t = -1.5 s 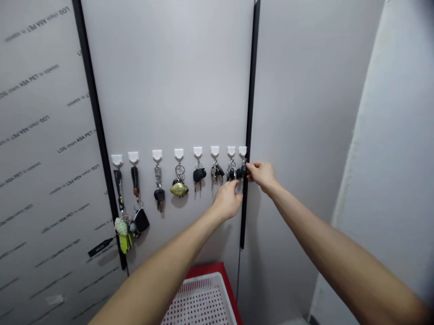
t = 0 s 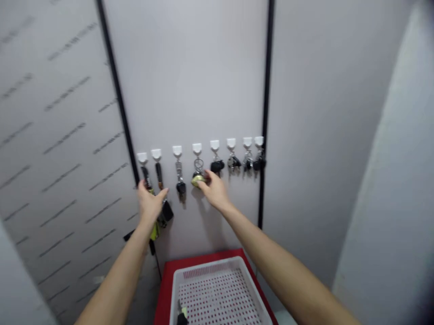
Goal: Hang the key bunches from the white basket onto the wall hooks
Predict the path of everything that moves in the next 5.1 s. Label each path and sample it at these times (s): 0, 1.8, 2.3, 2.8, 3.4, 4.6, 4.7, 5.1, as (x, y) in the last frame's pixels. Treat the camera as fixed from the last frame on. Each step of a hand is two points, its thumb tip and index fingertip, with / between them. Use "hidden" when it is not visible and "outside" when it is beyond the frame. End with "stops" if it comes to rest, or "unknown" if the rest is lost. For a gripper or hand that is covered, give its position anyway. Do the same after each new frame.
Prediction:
keychain with neon yellow tag, bow and lanyard: (152, 227) (201, 297) stops
black fob with black and brown strap: (165, 208) hidden (224, 282) stops
black keys on silver clip: (180, 186) (180, 186) (180, 186) (196, 182) (169, 157) hidden hidden hidden
key bunch with gold oval tag: (199, 180) hidden (237, 287) stops
key bunch with round black heads: (217, 166) (217, 166) (217, 166) (213, 164) (215, 150) hidden hidden hidden
bunch of dark keys on ring: (248, 164) (248, 164) (248, 164) (248, 164) hidden (249, 164) (252, 162) (261, 163)
right hand: (200, 182)/(203, 171) (232, 286)/(241, 291) (236, 174)/(235, 168) (223, 163)/(220, 166) (224, 138)/(221, 143) (250, 168)/(253, 161) (254, 163)/(254, 158) (267, 157)/(264, 154)

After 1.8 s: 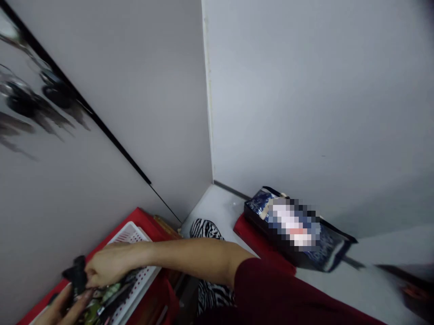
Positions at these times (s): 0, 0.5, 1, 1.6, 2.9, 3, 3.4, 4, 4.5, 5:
bunch of dark keys on ring: (21, 101) (21, 101) (21, 101) hidden (22, 100) (19, 92) (39, 89) (35, 94) outside outside
pair of black-headed keys: (55, 91) (55, 91) (55, 91) (55, 91) (55, 91) (55, 91) (53, 97) (50, 106) outside outside
right hand: (87, 293)/(98, 288) outside unknown

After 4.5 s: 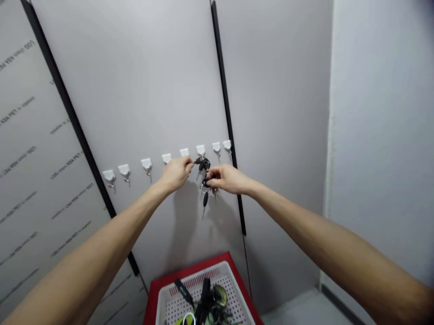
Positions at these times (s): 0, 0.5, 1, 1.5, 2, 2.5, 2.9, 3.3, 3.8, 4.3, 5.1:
bunch of black and silver keys: (203, 164) (208, 148) (222, 151) (186, 307) hidden hidden hidden hidden hidden hidden hidden
bunch of dark keys on ring: (209, 185) (212, 186) (211, 198) (203, 288) hidden hidden hidden hidden hidden hidden hidden
pair of black-headed keys: (205, 195) (207, 194) (206, 207) (199, 299) hidden hidden hidden hidden hidden hidden hidden
left hand: (193, 161)/(194, 166) (195, 137)/(196, 139) (202, 144)/(204, 149) (177, 301)/(180, 306) (142, 210)/(148, 236) (139, 191)/(144, 219) (162, 245)/(166, 266) (179, 324)/(182, 316) (180, 320)/(185, 306) (181, 311)/(182, 307) outside
right hand: (209, 181)/(207, 181) (210, 187)/(210, 187) (209, 200)/(209, 200) (208, 291)/(205, 291) (170, 200)/(173, 226) (169, 182)/(169, 209) (169, 243)/(176, 267) (188, 307)/(190, 304) (188, 311)/(190, 305) (191, 294)/(194, 300) (209, 324)/(205, 310)

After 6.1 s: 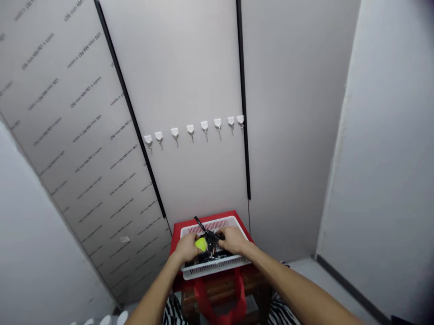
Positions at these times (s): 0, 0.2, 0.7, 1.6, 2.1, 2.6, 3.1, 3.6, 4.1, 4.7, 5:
keychain with neon yellow tag, bow and lanyard: (202, 243) (199, 237) (193, 211) (175, 201) (163, 181) (152, 159) (154, 165) stops
left hand: (199, 252)/(199, 242) (198, 246)/(198, 236) (193, 215)/(190, 210) (173, 203)/(172, 201) (152, 181)/(152, 174) unknown
right hand: (219, 241)/(217, 237) (219, 233)/(215, 228) (200, 210)/(197, 219) (184, 205)/(184, 206) (156, 163)/(156, 167) (146, 147)/(146, 147) (155, 154)/(153, 151) (207, 241)/(204, 239) (209, 248)/(208, 240) (213, 231)/(213, 230) (214, 227)/(213, 229)

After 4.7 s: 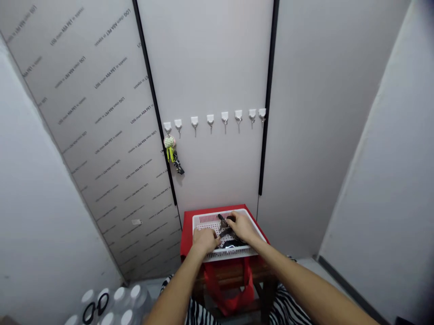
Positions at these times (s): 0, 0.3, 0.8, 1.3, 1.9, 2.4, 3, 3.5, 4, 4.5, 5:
black fob with black and brown strap: (224, 227) (223, 225) (212, 234) (211, 228) (193, 170) (188, 161) (185, 167) stops
left hand: (220, 240)/(217, 241) (218, 234)/(219, 234) (213, 221)/(214, 221) (211, 217)/(212, 215) (197, 175)/(195, 168) (188, 166)/(188, 159) (211, 227)/(212, 218) (222, 242)/(219, 238) (217, 235)/(212, 232) (214, 223)/(216, 213) (211, 215)/(213, 215)
right hand: (228, 220)/(226, 220) (228, 218)/(226, 219) (225, 219)/(220, 216) (210, 204)/(206, 209) (187, 151)/(181, 152) (180, 143)/(177, 145) (221, 221)/(218, 219) (231, 235)/(223, 227) (226, 229)/(220, 228) (217, 217)/(214, 218) (221, 214)/(218, 214)

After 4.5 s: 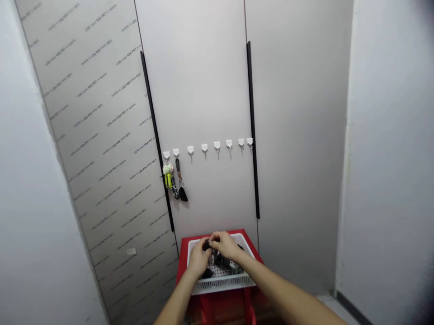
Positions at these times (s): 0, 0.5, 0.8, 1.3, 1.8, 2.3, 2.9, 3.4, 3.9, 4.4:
black keys on silver clip: (206, 273) (206, 273) (206, 273) (209, 271) (212, 264) (210, 231) (204, 206) (198, 203) (201, 209) (194, 176)
left hand: (210, 250)/(211, 239) (207, 242)/(209, 241) (201, 238)/(202, 233) (203, 277)/(208, 271) (205, 267)/(210, 262) (205, 226)/(206, 229) (194, 203)/(194, 205) (187, 201)/(187, 203) (201, 202)/(205, 206) (196, 177)/(193, 172)
right hand: (212, 244)/(209, 245) (217, 240)/(213, 240) (218, 239)/(215, 243) (236, 275)/(229, 265) (227, 272)/(221, 269) (211, 230)/(209, 227) (208, 206)/(210, 203) (204, 212)/(206, 205) (198, 201)/(197, 198) (189, 164)/(192, 166)

